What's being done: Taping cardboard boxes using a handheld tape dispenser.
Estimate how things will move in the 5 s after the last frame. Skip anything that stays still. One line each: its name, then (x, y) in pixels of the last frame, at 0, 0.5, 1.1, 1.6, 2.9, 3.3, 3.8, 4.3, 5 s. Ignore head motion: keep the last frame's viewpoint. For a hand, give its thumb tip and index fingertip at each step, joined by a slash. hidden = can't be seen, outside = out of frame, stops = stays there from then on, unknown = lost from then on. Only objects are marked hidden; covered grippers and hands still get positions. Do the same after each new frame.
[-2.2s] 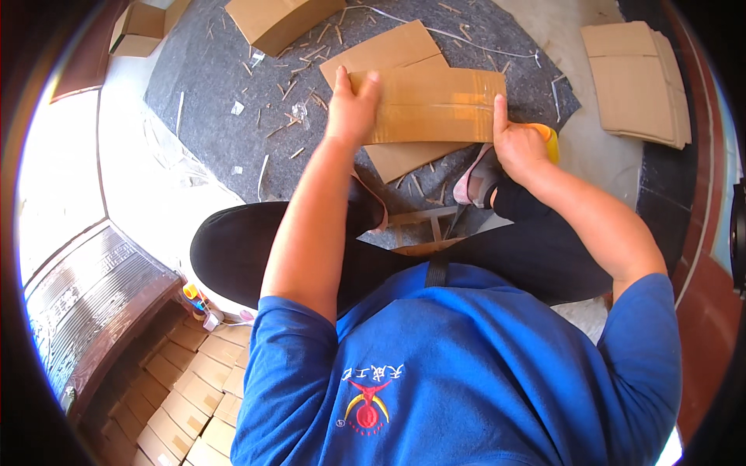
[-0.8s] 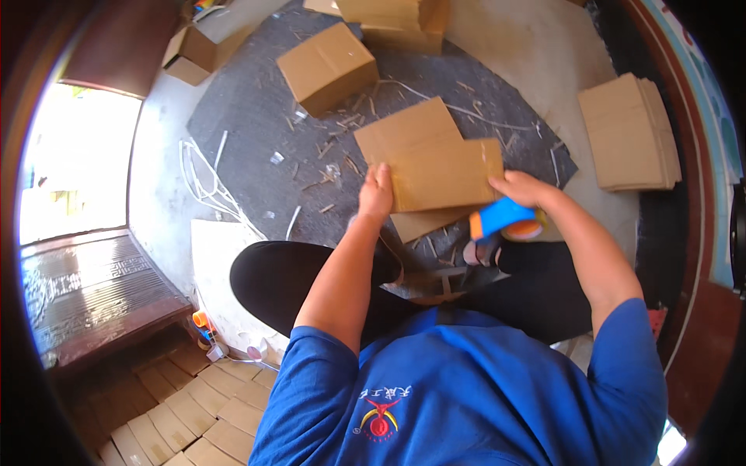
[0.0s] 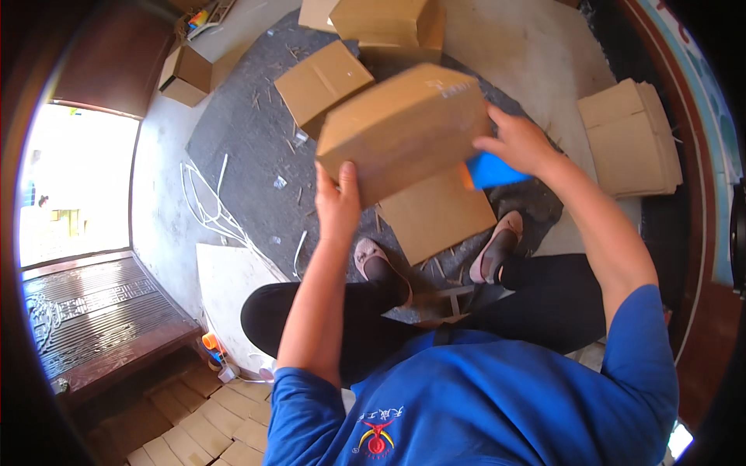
taped brown cardboard box: (402, 132) (328, 68) (335, 59) (338, 59) (333, 69) stops
foldable brown cardboard box: (431, 210) (431, 210) (431, 210) (431, 210) (430, 195) (434, 212) (451, 199) (434, 193) (427, 197)
blue and orange tape dispenser: (494, 171) (475, 187) (514, 189) (490, 191) (532, 201) (521, 216) (507, 236) (508, 228) (509, 217)
left hand: (352, 161)/(333, 148) (353, 154)/(341, 149) (329, 107)/(314, 82) (384, 74)/(368, 46) (413, 194)/(405, 189) (430, 190)/(416, 177) (455, 186)/(433, 173) (403, 221)/(388, 187) (440, 233)/(426, 206)
right hand: (482, 144)/(481, 103) (463, 164)/(458, 134) (515, 176)/(511, 157) (496, 182)/(492, 164) (539, 200)/(529, 187) (483, 229)/(505, 221) (466, 232)/(486, 223) (477, 186)/(483, 192) (462, 185)/(466, 198)

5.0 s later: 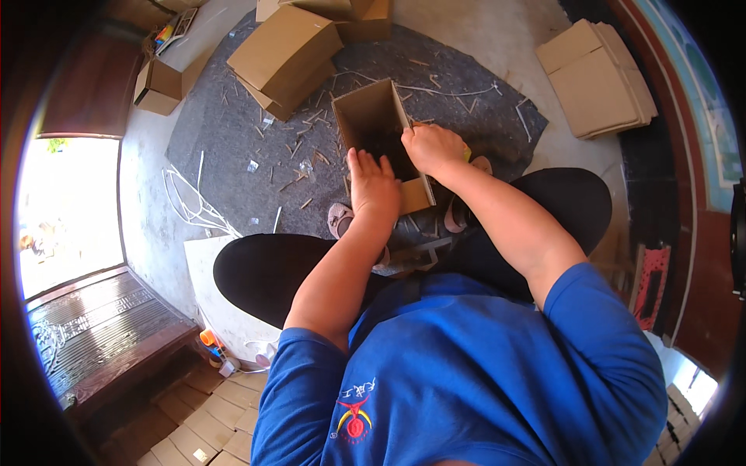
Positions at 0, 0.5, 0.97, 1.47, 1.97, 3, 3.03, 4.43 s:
foldable brown cardboard box: (384, 149) (385, 156) (380, 158) (399, 153) (394, 160) (384, 159) (385, 159) (373, 127)
blue and orange tape dispenser: (464, 151) (455, 145) (448, 142) (453, 135) (443, 136) (464, 205) (463, 205) (443, 82)
left hand: (398, 179)/(381, 156) (389, 122)/(384, 99) (394, 137)/(380, 110) (394, 112)/(371, 109) (391, 111)/(369, 98) (383, 116)/(364, 95) (385, 121)/(365, 100) (371, 163)/(382, 154)
right hand: (409, 127)/(419, 142) (410, 128)/(419, 142) (406, 131)/(414, 146) (404, 138)/(412, 113) (393, 151)/(402, 119) (416, 218)/(414, 175) (416, 217)/(414, 176) (458, 76)/(461, 70)

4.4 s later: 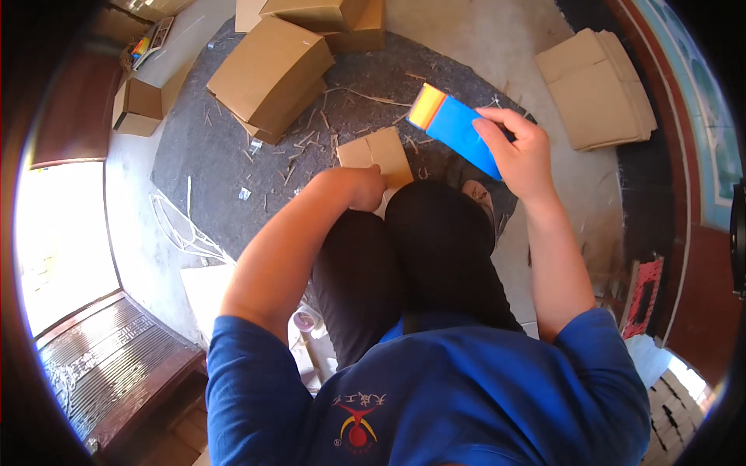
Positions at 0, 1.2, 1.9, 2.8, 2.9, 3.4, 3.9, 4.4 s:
foldable brown cardboard box: (374, 163) (378, 173) (386, 181) (382, 180) (382, 180) (379, 183) (383, 182) (382, 176)
blue and orange tape dispenser: (459, 130) (451, 134) (437, 139) (467, 136) (465, 137) (438, 140) (446, 156) (463, 141)
left hand: (374, 202)/(384, 188) (321, 152)/(328, 153) (343, 183)/(332, 164) (387, 135)/(388, 134) (386, 136)/(387, 134) (331, 135)/(350, 137) (394, 142)/(389, 130) (366, 134)/(353, 126)
right hand: (476, 126)/(479, 115) (462, 124)/(460, 116) (445, 132)/(444, 126) (467, 133)/(488, 127) (463, 133)/(484, 127) (419, 156)/(423, 148) (411, 160)/(406, 146) (466, 141)/(466, 123)

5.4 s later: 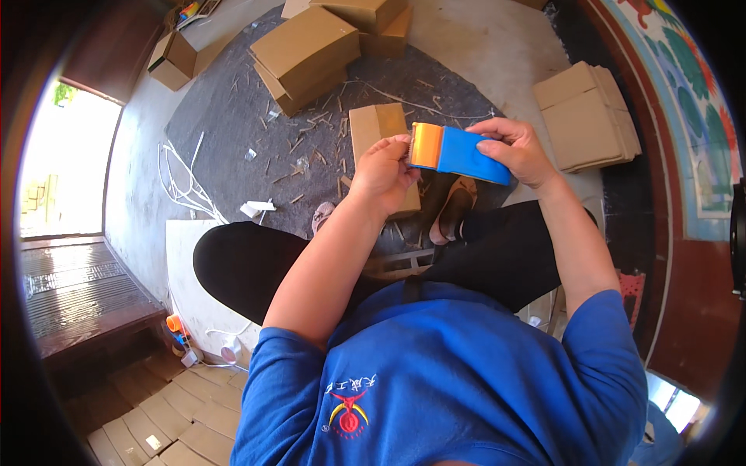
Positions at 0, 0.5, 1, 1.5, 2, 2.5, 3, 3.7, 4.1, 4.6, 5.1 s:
foldable brown cardboard box: (382, 146) (382, 146) (385, 160) (396, 140) (394, 138) (390, 144) (376, 157) (384, 158) (380, 161) (391, 146) (400, 139)
blue and orange tape dispenser: (459, 153) (451, 181) (443, 185) (440, 187) (474, 179) (457, 194) (450, 211) (418, 243) (458, 191) (443, 190) (480, 197)
left hand: (401, 131)/(411, 137) (345, 185)/(343, 190) (355, 199)/(344, 207) (419, 217)/(402, 159) (419, 209)/(398, 158) (419, 210)/(400, 159) (360, 169)/(349, 167) (371, 120)/(352, 111) (328, 144)/(316, 149) (333, 148)/(326, 158) (342, 133)/(333, 138)
right hand: (479, 147)/(467, 134) (457, 174)/(450, 167) (447, 178)/(442, 171) (445, 180)/(439, 174) (479, 172)/(474, 166) (424, 197)/(424, 194) (418, 207)/(414, 198) (417, 225)/(426, 224) (451, 179)/(452, 176) (431, 187)/(448, 155) (468, 180)/(478, 174)

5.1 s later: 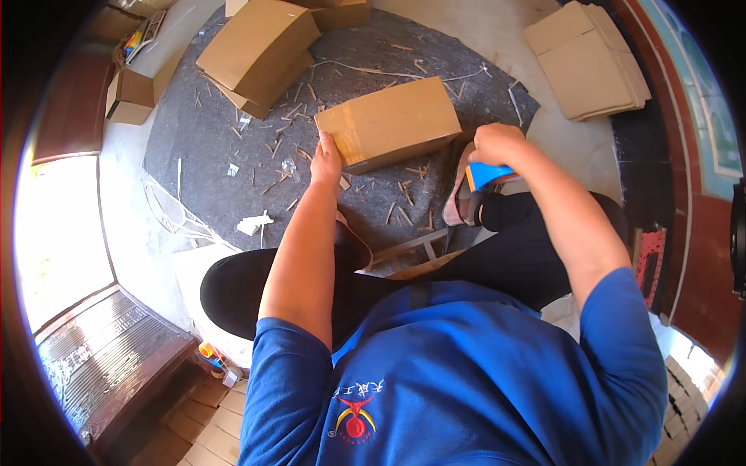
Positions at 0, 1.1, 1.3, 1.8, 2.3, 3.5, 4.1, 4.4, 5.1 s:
foldable brown cardboard box: (388, 123) (379, 125) (379, 125) (390, 126) (389, 118) (403, 109) (409, 103) (384, 122) (387, 120)
blue and orange tape dispenser: (490, 174) (449, 117) (422, 99) (408, 104) (414, 107) (512, 102) (476, 129) (488, 106) (488, 119)
left hand: (320, 131)/(313, 136) (311, 139)/(311, 144) (303, 126)/(302, 134) (331, 141)/(327, 148) (365, 124)/(340, 102) (463, 137)/(436, 89) (439, 126)/(442, 111) (437, 124)/(437, 107) (339, 146)/(336, 154)
right hand: (474, 157)/(484, 147) (447, 108)/(453, 99) (412, 90)/(425, 80) (400, 98)/(413, 88) (413, 103)/(427, 92) (513, 98)/(517, 95) (458, 141)/(450, 128) (473, 126)/(453, 95) (468, 135)/(446, 97)

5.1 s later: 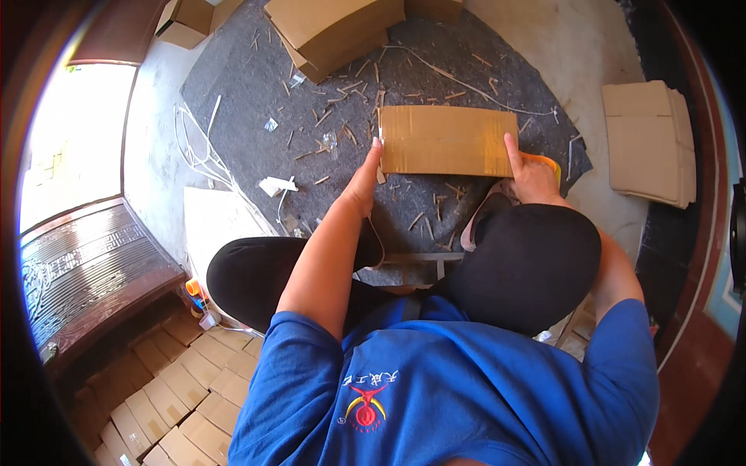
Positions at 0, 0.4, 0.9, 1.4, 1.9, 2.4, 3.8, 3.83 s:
foldable brown cardboard box: (448, 141) (451, 141) (451, 146) outside hidden hidden hidden hidden
blue and orange tape dispenser: (542, 169) (543, 168) (498, 198) outside (434, 139) (467, 190) (422, 115) (430, 100)
left hand: (388, 145)/(381, 147) (397, 122)/(377, 110) (380, 120)/(376, 116) (181, 14)/(174, 21) (431, 182)/(440, 141) (444, 193)/(446, 164) (387, 216)/(376, 201) (384, 224)/(374, 207)
right hand: (517, 175)/(511, 133) (516, 176)/(514, 135) (500, 178)/(509, 150) outside (424, 127)/(433, 115) (458, 173)/(463, 161) (458, 98)/(435, 84) (451, 91)/(429, 75)

